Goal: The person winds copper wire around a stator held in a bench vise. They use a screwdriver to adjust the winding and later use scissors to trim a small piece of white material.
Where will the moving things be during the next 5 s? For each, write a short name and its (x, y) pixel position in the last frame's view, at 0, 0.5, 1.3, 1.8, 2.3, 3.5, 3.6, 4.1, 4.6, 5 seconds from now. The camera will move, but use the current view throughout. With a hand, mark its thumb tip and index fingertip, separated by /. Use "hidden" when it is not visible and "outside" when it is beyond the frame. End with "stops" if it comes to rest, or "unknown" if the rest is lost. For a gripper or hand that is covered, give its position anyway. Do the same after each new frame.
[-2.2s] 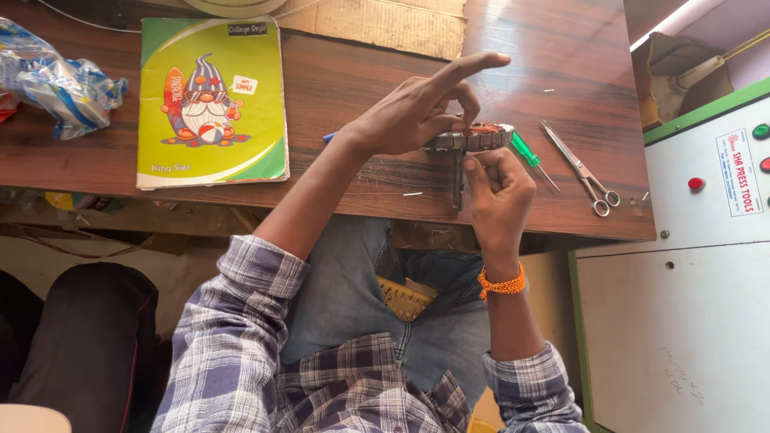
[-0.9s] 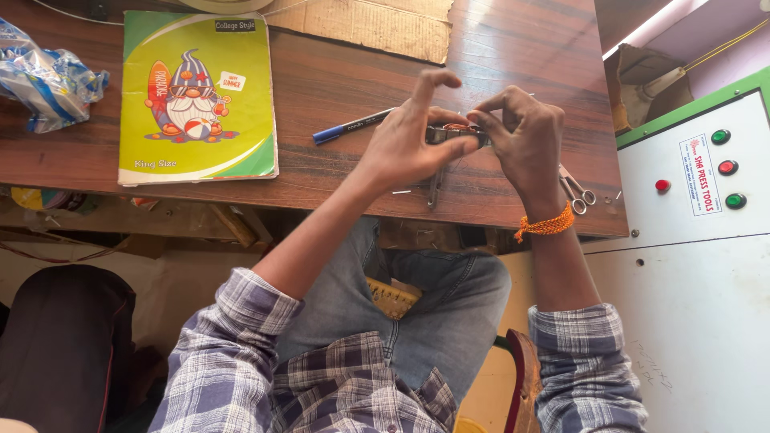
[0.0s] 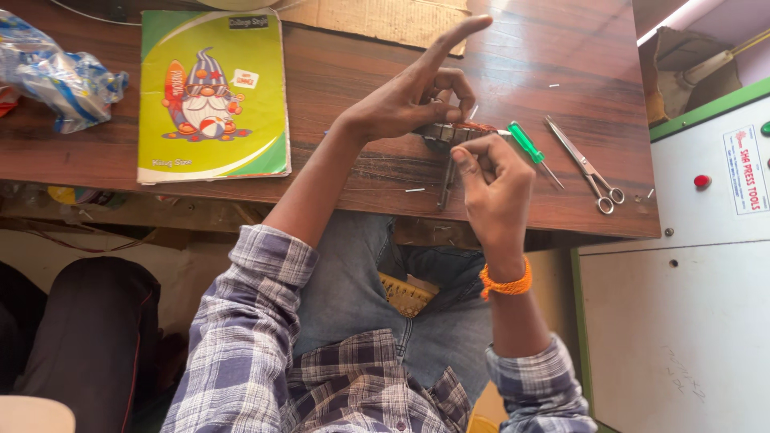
metal stator with copper windings: (457, 133) (458, 137) (465, 138) (470, 136) (472, 140) (476, 138) (476, 139) (470, 140) (470, 142) (481, 138)
left hand: (485, 123)/(498, 3) (476, 123)/(512, 20) (485, 156)/(481, 120) (492, 148)/(485, 116) (503, 122)/(480, 11) (466, 146)/(473, 107) (471, 150)/(474, 114) (480, 159)/(482, 120) (479, 160)/(477, 125) (489, 125)/(450, 49)
right hand: (455, 151)/(460, 157) (444, 158)/(442, 154) (507, 141)/(510, 141) (491, 105)/(493, 105) (482, 97)/(502, 101) (512, 185)/(512, 186) (524, 176)/(525, 179) (496, 99)/(503, 102) (486, 83)/(495, 85) (473, 78)/(488, 78)

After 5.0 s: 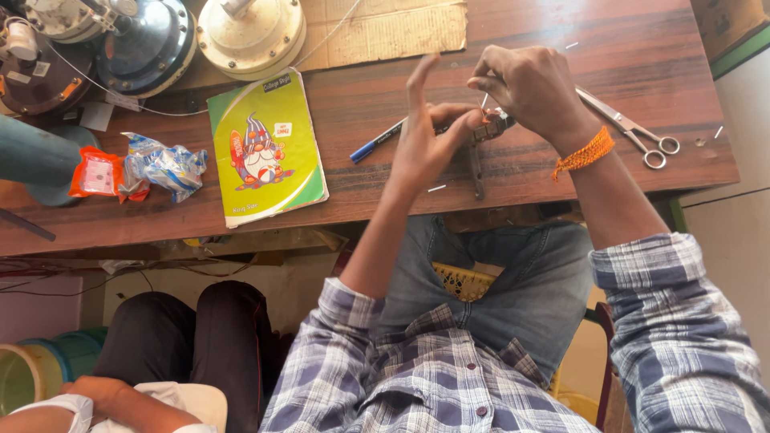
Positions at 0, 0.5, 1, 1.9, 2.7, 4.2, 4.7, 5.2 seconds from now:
metal stator with copper windings: (484, 127) (459, 137) (475, 129) (473, 138) (481, 133) (477, 135) (475, 132) (483, 126)
left hand: (485, 116)/(437, 55) (477, 109)/(455, 8) (469, 131)/(482, 78) (495, 153)/(486, 119) (483, 120)/(446, 45) (490, 150)/(487, 115) (489, 148)/(483, 112) (496, 115)/(469, 60)
right hand: (462, 76)/(477, 71) (477, 112)/(485, 114) (493, 153)/(500, 159) (489, 111)/(495, 107) (478, 91)/(492, 86) (508, 140)/(514, 136) (486, 107)/(491, 105) (485, 90)/(492, 85)

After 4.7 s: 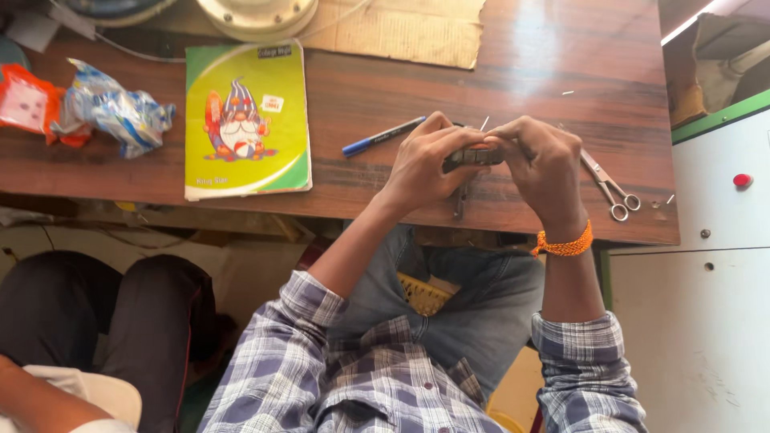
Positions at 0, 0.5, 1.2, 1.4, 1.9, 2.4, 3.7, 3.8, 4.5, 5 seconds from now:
left hand: (481, 174)/(484, 138) (496, 144)/(480, 85) (469, 134)/(478, 47) (471, 150)/(495, 84) (481, 171)/(490, 137) (491, 163)/(488, 122) (469, 146)/(489, 110) (471, 152)/(491, 120) (464, 141)/(485, 63) (480, 167)/(498, 127)
right hand: (491, 134)/(495, 134) (489, 117)/(496, 114) (459, 171)/(463, 181) (470, 186)/(469, 192) (510, 166)/(513, 165) (493, 128)/(497, 124) (462, 185)/(464, 193) (463, 183)/(465, 191) (460, 177)/(461, 184) (489, 175)/(491, 183)

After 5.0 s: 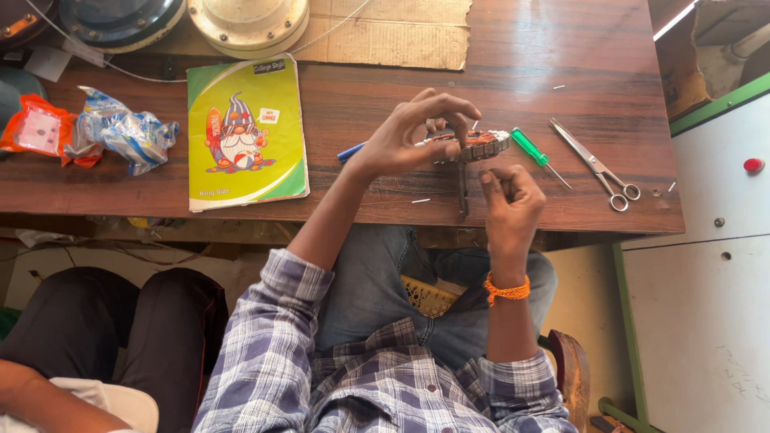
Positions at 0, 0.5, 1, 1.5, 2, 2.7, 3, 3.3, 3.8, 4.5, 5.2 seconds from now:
left hand: (472, 164)/(486, 123) (490, 168)/(483, 132) (489, 165)/(480, 140) (487, 149)/(463, 61) (469, 144)/(473, 52) (467, 163)/(494, 113) (480, 157)/(475, 116) (480, 171)/(481, 138) (478, 170)/(474, 140) (483, 139)/(455, 68) (464, 143)/(463, 53)
right hand: (484, 172)/(487, 181) (507, 156)/(513, 160) (489, 120)/(495, 119) (475, 122)/(490, 119) (466, 161)/(476, 167) (474, 173)/(474, 175) (507, 165)/(507, 164) (511, 156)/(515, 157) (480, 125)/(489, 128) (475, 115)/(486, 115) (456, 171)/(461, 180)

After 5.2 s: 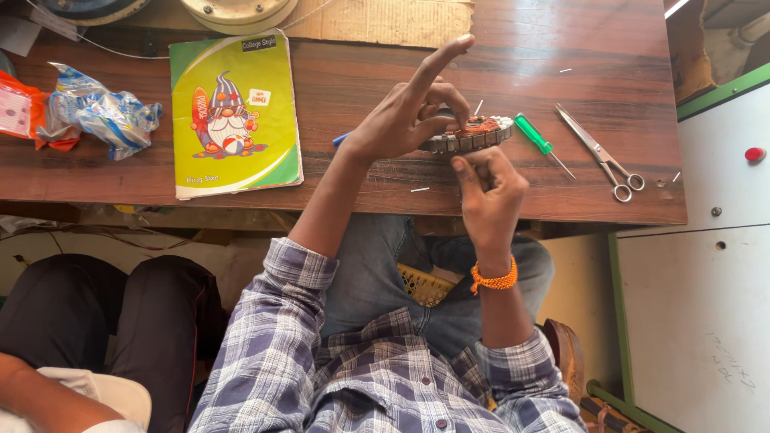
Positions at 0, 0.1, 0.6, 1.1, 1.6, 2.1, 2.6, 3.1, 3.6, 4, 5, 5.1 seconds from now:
left hand: (466, 129)/(469, 30) (466, 133)/(469, 44) (480, 149)/(482, 111) (472, 160)/(480, 125) (476, 156)/(482, 117) (481, 125)/(454, 29) (462, 124)/(479, 28) (476, 149)/(479, 87) (489, 161)/(487, 127) (491, 143)/(471, 77) (459, 125)/(473, 39) (467, 133)/(481, 57)
right hand: (456, 158)/(462, 167) (456, 160)/(462, 169) (511, 146)/(514, 151) (491, 123)/(502, 128) (479, 101)/(492, 108) (475, 95)/(493, 92) (457, 156)/(463, 163) (491, 164)/(490, 169) (489, 127)/(498, 129) (482, 110)/(489, 107) (464, 164)/(465, 174) (481, 164)/(474, 170)

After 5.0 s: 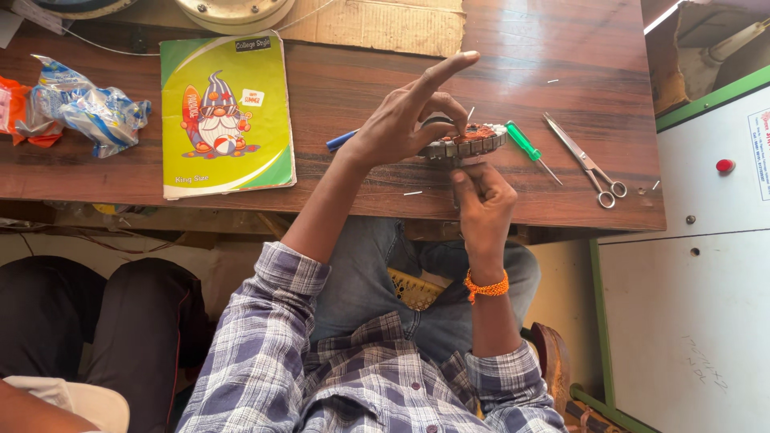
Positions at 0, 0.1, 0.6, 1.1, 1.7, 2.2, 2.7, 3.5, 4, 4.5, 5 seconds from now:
left hand: (453, 130)/(469, 46) (461, 138)/(476, 63) (483, 156)/(478, 117) (481, 166)/(478, 132) (476, 145)/(470, 45) (457, 145)/(486, 70) (477, 166)/(491, 104) (478, 175)/(458, 94) (483, 147)/(449, 54) (473, 141)/(470, 32) (461, 155)/(479, 94)
right hand: (456, 168)/(457, 179) (473, 169)/(466, 175) (523, 149)/(529, 153) (482, 123)/(493, 125) (473, 113)/(488, 118) (462, 168)/(468, 176) (477, 181)/(476, 184) (485, 135)/(494, 134) (478, 125)/(492, 125) (471, 129)/(484, 134) (465, 175)/(466, 180)

